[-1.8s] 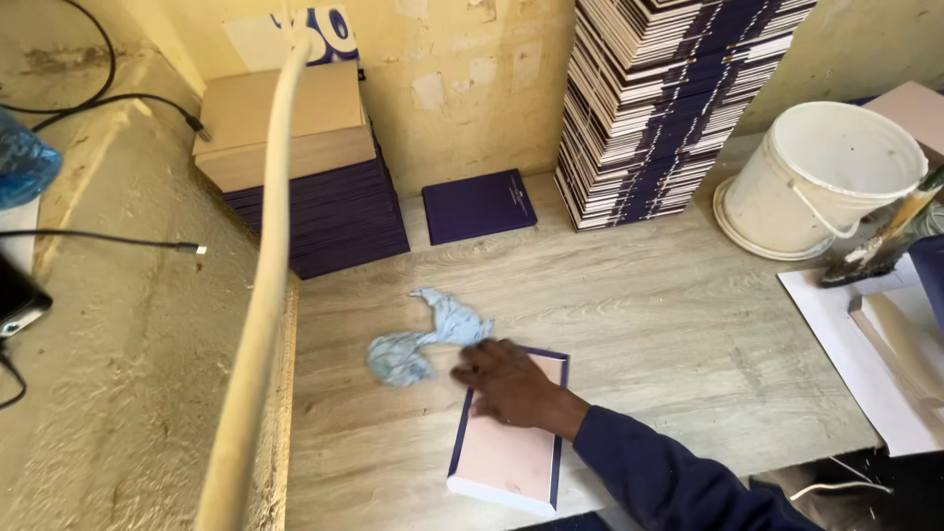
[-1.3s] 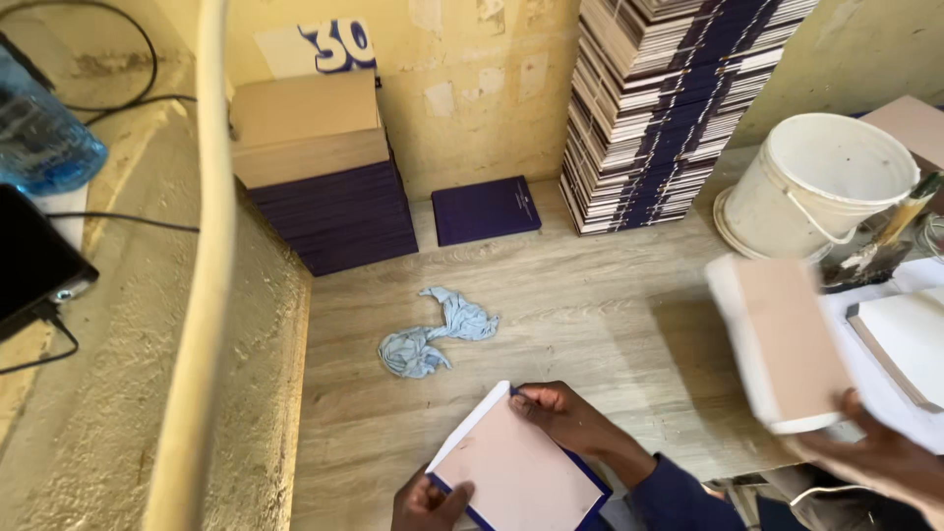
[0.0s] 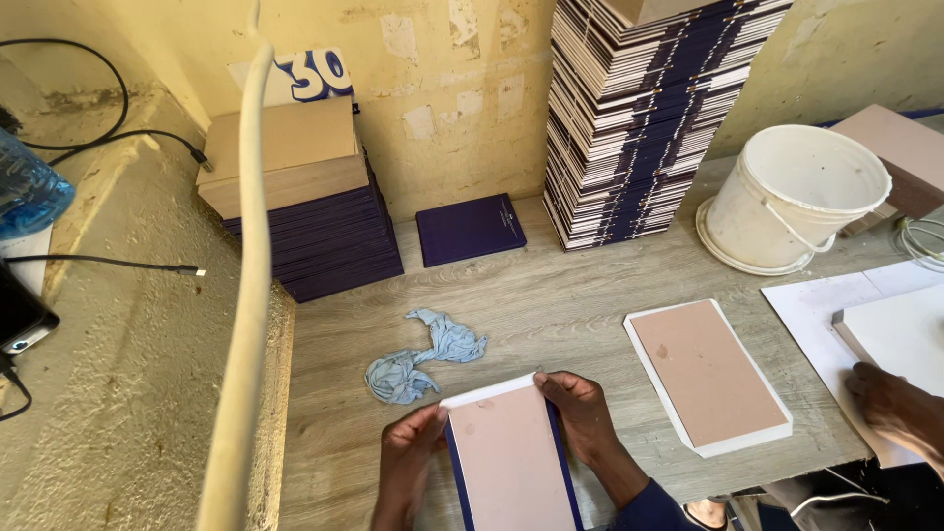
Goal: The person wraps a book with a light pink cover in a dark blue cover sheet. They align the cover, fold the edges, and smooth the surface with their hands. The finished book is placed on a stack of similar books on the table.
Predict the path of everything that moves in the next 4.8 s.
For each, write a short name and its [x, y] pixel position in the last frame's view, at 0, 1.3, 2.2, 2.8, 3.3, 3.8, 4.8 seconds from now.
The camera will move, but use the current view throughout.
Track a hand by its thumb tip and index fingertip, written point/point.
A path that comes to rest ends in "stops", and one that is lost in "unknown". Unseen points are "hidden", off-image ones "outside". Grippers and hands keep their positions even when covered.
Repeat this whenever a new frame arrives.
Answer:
pink board with dark blue cover: [510, 465] [507, 467] [503, 466] [504, 467] [495, 463] [489, 369] [478, 224]
light blue rag: [425, 355] [425, 355] [443, 376] [398, 391] [384, 382] stops
left hand: [447, 419]/[454, 406] [458, 417]/[457, 397] [472, 442]/[458, 410] [478, 441]/[477, 423] [509, 457]/[485, 428] [451, 447]/[451, 436] [718, 483]/[699, 446]
right hand: [539, 386]/[539, 398] [493, 414]/[505, 408] [519, 396]/[505, 404] [423, 413]/[408, 373] [877, 385]/[870, 384] unknown

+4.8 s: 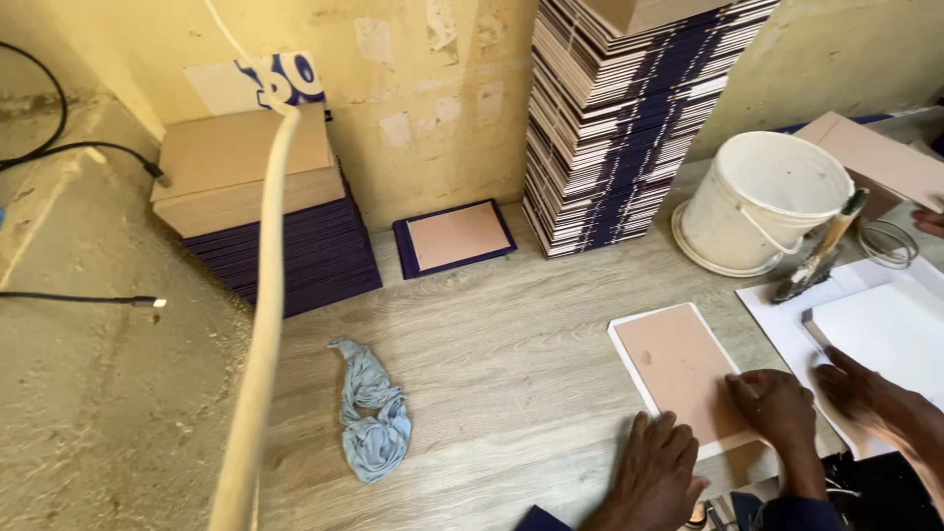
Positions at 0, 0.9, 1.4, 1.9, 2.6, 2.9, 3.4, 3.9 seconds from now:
pink board with dark blue cover: [689, 378] [523, 505] [499, 444] [504, 452] [498, 439] [499, 444] stops
light blue rag: [372, 412] [372, 412] [372, 412] [372, 412] [372, 412] [372, 412] [376, 375] [438, 370]
left hand: [713, 490]/[692, 453] [473, 497]/[452, 504] [452, 413]/[430, 412] [449, 438]/[443, 408] [476, 435]/[466, 405] [474, 435]/[466, 403] [478, 441]/[474, 402] [473, 439]/[472, 411]
right hand: [724, 380]/[735, 389] [551, 443]/[564, 444] [483, 424]/[501, 389] [456, 437]/[463, 425] [482, 434]/[489, 400] [492, 436]/[493, 410] [420, 404]/[412, 399] [506, 400]/[510, 400]

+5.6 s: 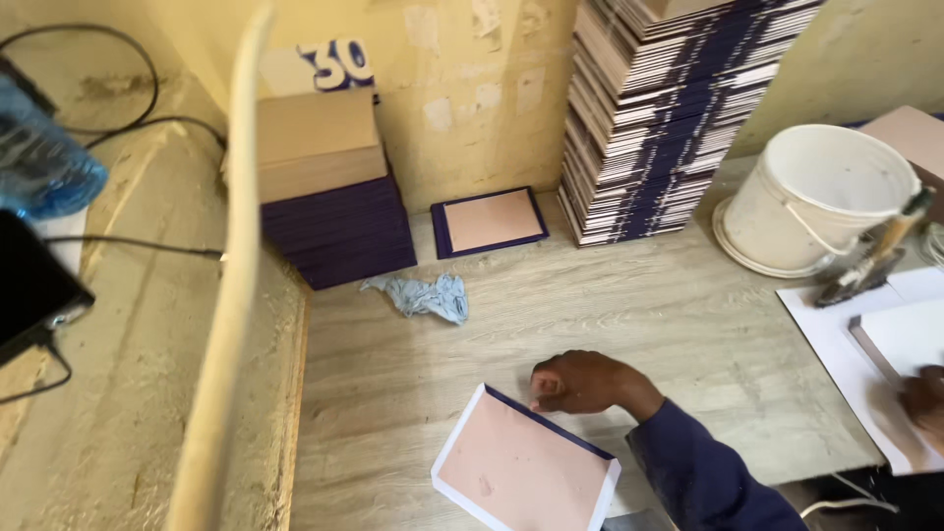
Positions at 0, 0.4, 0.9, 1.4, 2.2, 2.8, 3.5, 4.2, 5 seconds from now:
pink board with dark blue cover: hidden hidden [501, 412] [502, 408] [503, 405] [503, 416] [498, 410] [511, 458] [522, 446]
light blue rag: [423, 296] [423, 296] [423, 296] [423, 296] [422, 309] [458, 346] [400, 322] stops
right hand: [540, 402]/[536, 396] [533, 406]/[513, 370] [538, 376]/[539, 374] [487, 409]/[496, 380] [461, 354]/[450, 349] [528, 389]/[526, 393] [471, 355]/[459, 342] [494, 394]/[485, 388] [523, 367]/[514, 366]

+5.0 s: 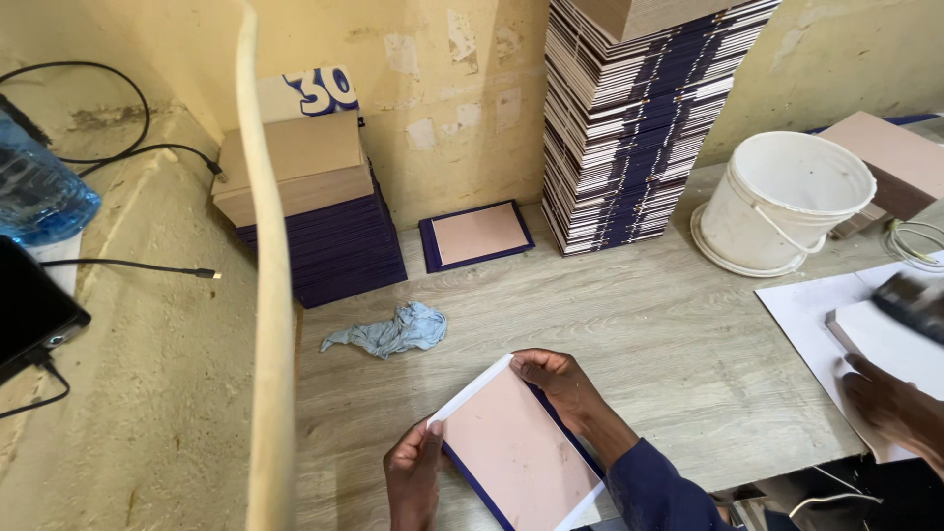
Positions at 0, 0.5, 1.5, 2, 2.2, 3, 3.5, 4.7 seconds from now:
light blue rag: [392, 332] [392, 332] [392, 332] [392, 332] [392, 332] [392, 332] [433, 354] [450, 365]
left hand: [438, 431]/[447, 419] [441, 397]/[443, 387] [447, 390]/[444, 378] [446, 382]/[451, 388] [446, 388]/[458, 384] [478, 413]/[477, 375] [483, 414]/[485, 387] [503, 424]/[505, 408]
right hand: [516, 371]/[507, 371] [520, 367]/[517, 363] [543, 351]/[543, 360] [549, 351]/[551, 359] [546, 364]/[532, 372] [514, 409]/[519, 397] [487, 381]/[476, 379] [491, 385]/[489, 384]

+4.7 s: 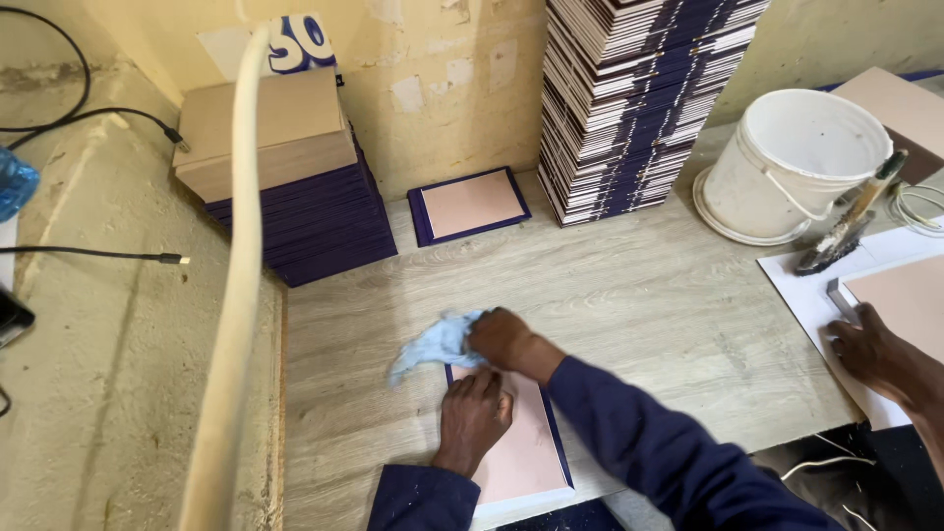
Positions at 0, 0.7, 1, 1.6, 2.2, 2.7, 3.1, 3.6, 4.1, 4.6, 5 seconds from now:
pink board with dark blue cover: [509, 432] [531, 435] [555, 469] [536, 442] [501, 447] [513, 443] [505, 435] [514, 429] [514, 430] [514, 432] [509, 449]
light blue rag: [441, 342] [417, 290] stops
right hand: [484, 361]/[481, 359] [515, 403]/[517, 371] [537, 387]/[523, 408] [542, 364]/[533, 357] [532, 377]/[523, 380] [538, 360]/[552, 384] [540, 354]/[545, 376] [550, 351]/[549, 362] [549, 350]/[551, 364] [552, 351]/[554, 365] [539, 380]/[539, 383]

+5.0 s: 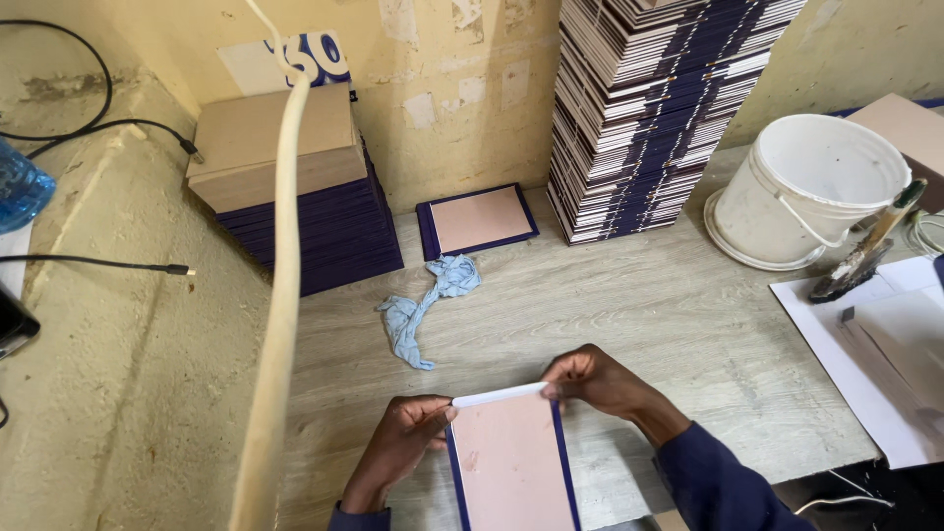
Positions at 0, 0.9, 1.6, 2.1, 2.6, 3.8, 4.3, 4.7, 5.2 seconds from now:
pink board with dark blue cover: [512, 471] [505, 459] [504, 459] [503, 459] [504, 459] [549, 503] [494, 219] [476, 216] [473, 225]
light blue rag: [423, 305] [423, 305] [472, 323] [458, 320] [563, 344] [568, 307] stops
left hand: [455, 418]/[466, 423] [483, 424]/[475, 391] [481, 418]/[475, 390] [488, 420]/[487, 412] [482, 421]/[471, 392] [529, 491]/[527, 464] [509, 430]/[519, 421] [464, 359]/[471, 351] [447, 262]/[429, 253]
right hand: [545, 400]/[545, 403] [468, 379]/[439, 367] [514, 399]/[514, 401] [481, 395]/[479, 393] [554, 429]/[540, 433] unknown

